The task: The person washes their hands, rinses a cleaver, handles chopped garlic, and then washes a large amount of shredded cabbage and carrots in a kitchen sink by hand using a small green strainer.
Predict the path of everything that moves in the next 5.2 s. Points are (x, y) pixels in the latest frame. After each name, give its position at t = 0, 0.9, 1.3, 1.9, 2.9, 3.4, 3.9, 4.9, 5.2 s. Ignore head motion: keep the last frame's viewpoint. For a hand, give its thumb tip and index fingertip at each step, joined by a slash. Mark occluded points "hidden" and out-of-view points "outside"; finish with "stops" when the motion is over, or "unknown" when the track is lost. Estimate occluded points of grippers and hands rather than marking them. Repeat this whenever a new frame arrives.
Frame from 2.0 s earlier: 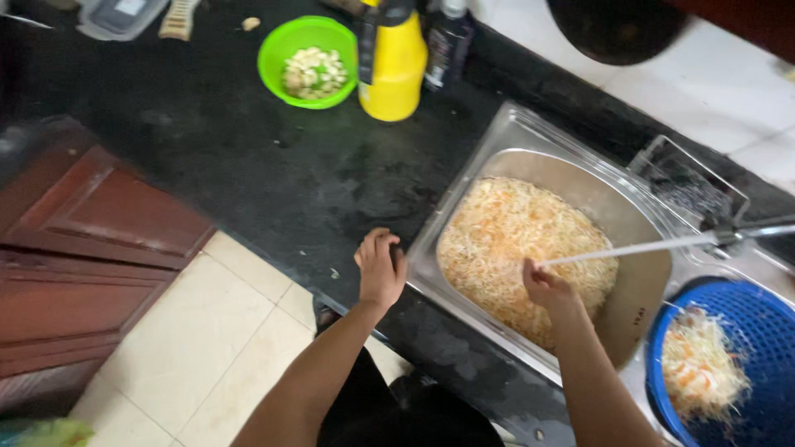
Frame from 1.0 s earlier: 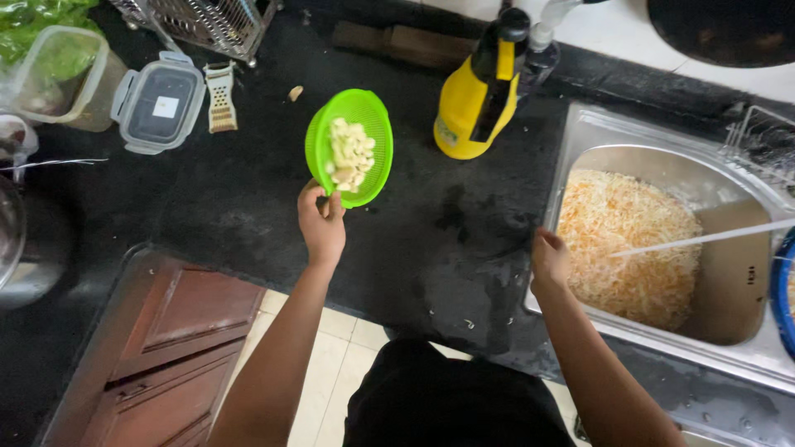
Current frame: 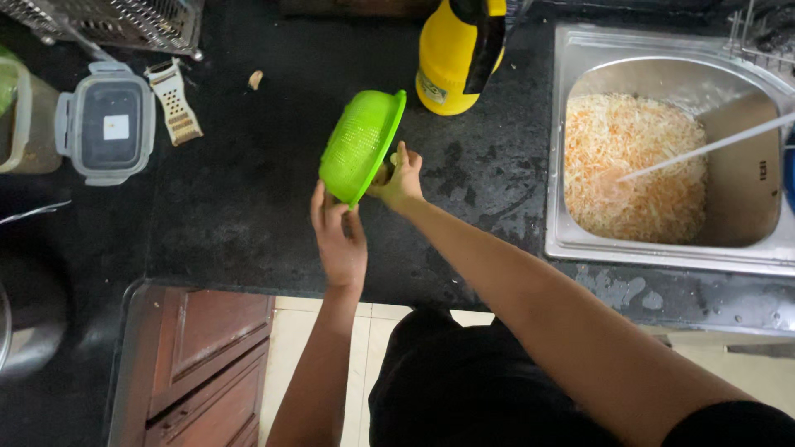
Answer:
small green plastic strainer: (361, 147) (303, 160) (341, 159) (752, 195) outside outside outside outside outside
left hand: (353, 206)/(347, 202) (272, 221)/(274, 224) (312, 237)/(296, 238) (615, 240)/(602, 243) (722, 194)/(710, 196) (752, 189)/(732, 192) (748, 186)/(730, 190) (755, 191)/(740, 194) (765, 190)/(753, 193)
right hand: (362, 190)/(405, 142) (416, 190)/(426, 159) (486, 206)/(482, 190) (715, 202)/(728, 188) outside outside outside outside outside/(771, 153)

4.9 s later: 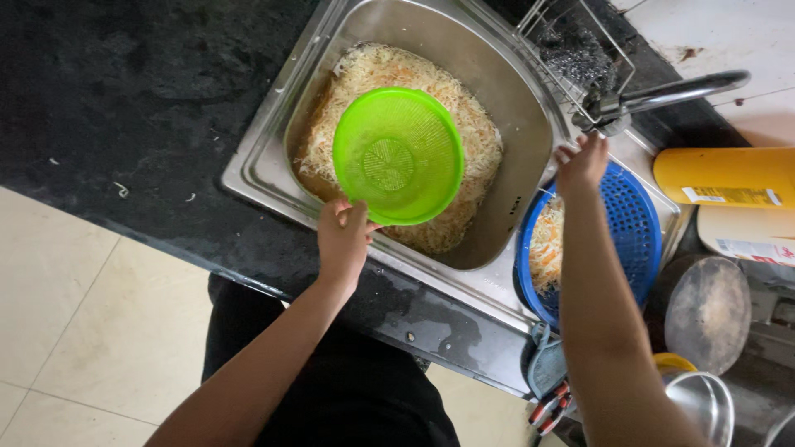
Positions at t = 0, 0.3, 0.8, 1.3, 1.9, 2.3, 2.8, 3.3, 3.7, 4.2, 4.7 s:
small green plastic strainer: (397, 156) (412, 167) (416, 98) (428, 91) (453, 168) (386, 170) (440, 160) (477, 222) (540, 276) (624, 320) (626, 288)
shredded cabbage and carrots: (462, 143) (462, 143) (462, 143) (462, 143) (388, 149) (354, 169) (387, 143) (464, 194) (545, 245) (639, 295) (571, 272)
left hand: (361, 204)/(357, 201) (374, 210)/(372, 210) (288, 176)/(282, 158) (290, 177)/(280, 156) (284, 173)/(272, 151) (277, 174)/(266, 152) (276, 177)/(268, 157) (303, 184)/(295, 163) (304, 188)/(300, 169) stops
right hand: (594, 134)/(591, 131) (445, 192)/(434, 186) (464, 133)/(419, 106) (465, 114)/(414, 72) (470, 176)/(469, 136) (416, 173)/(409, 138) (458, 190)/(454, 176) (473, 257)/(470, 237) (528, 307)/(523, 278) (613, 339)/(615, 330) (586, 298)/(650, 311)

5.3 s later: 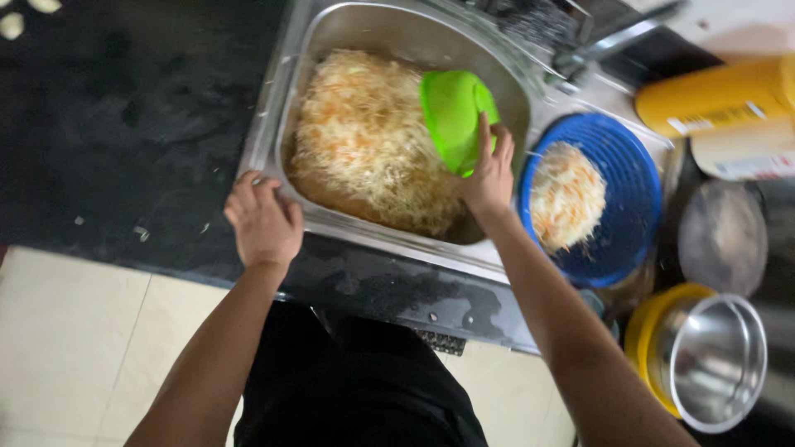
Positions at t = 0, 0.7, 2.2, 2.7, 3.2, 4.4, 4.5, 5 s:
small green plastic strainer: (458, 119) (431, 124) (395, 113) (476, 185) (503, 211) (661, 207) (659, 187) (468, 168)
shredded cabbage and carrots: (565, 195) (396, 127) (367, 82) (460, 153) (489, 174) (569, 195) stops
left hand: (288, 201)/(274, 181) (272, 205)/(253, 187) (270, 201)/(253, 183) (291, 201)/(275, 183) (310, 210)/(303, 193) (297, 202)/(291, 186) (297, 198)/(291, 183) (261, 204)/(256, 189)
right hand: (454, 173)/(487, 114) (445, 139)/(446, 134) (417, 147)/(407, 131) (493, 221)/(482, 199) (516, 246)/(505, 219) (602, 239)/(694, 232) (593, 237)/(687, 223) (476, 169)/(483, 168)

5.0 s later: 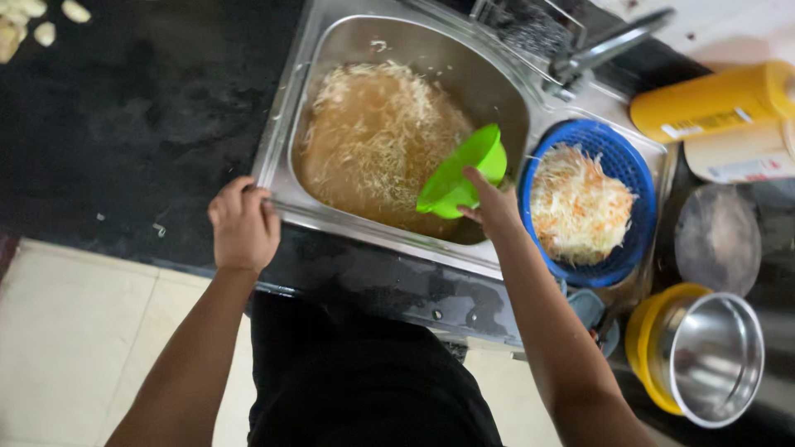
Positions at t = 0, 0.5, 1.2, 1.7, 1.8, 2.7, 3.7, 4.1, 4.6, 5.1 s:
small green plastic strainer: (462, 171) (398, 95) (414, 92) (466, 156) (468, 148) (360, 105) (444, 189) (374, 176) (403, 175) (431, 129)
left hand: (267, 206)/(263, 192) (260, 227)/(248, 212) (258, 227)/(243, 213) (260, 224)/(243, 209) (259, 224)/(243, 209) (266, 227)/(251, 213) (267, 222)/(254, 208) (268, 221)/(254, 206) stops
right hand: (469, 171)/(476, 172) (392, 153)/(415, 92) (419, 139)/(435, 79) (472, 129)/(488, 149) (483, 119)/(494, 139) (398, 121)/(391, 114) (470, 184)/(469, 165) (407, 188)/(406, 171) (441, 205)/(433, 195) (451, 139)/(450, 137)

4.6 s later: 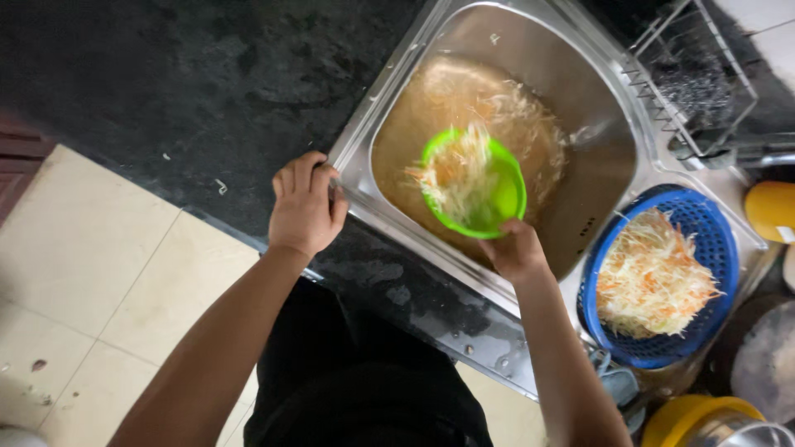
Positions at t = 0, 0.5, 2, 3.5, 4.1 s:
small green plastic strainer: (472, 184) (511, 145) (446, 184) (466, 117) (487, 188)
right hand: (502, 229)/(494, 214) (529, 162)/(526, 159) (471, 206)/(473, 203) (471, 154)/(463, 151) (506, 235)/(493, 214)

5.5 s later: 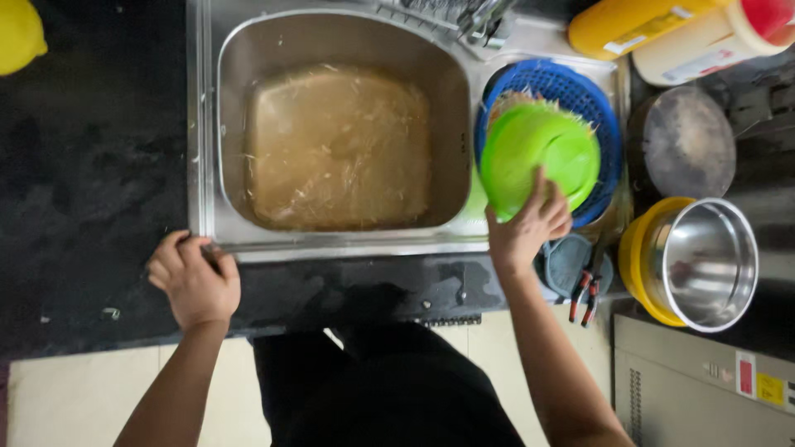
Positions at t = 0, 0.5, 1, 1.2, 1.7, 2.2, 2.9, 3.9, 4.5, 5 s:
small green plastic strainer: (539, 161) (403, 111) (387, 133) (398, 185) (296, 182) (353, 160) (366, 105) (345, 178) (313, 99) (388, 93)
left hand: (216, 254)/(204, 246) (202, 258)/(187, 245) (193, 264)/(178, 253) (190, 265)/(175, 254) (192, 264)/(176, 252) (192, 262)/(178, 251) (199, 272)/(181, 258) (198, 266)/(178, 253) (195, 271)/(175, 257) (202, 265)/(185, 252)
right hand: (493, 207)/(543, 166) (405, 152)/(430, 98) (413, 132)/(394, 105) (406, 157)/(390, 143) (328, 199)/(333, 190) (389, 194)/(380, 182) (384, 119)/(374, 125) (372, 177)/(381, 170) (346, 123)/(339, 125) (423, 126)/(427, 91)

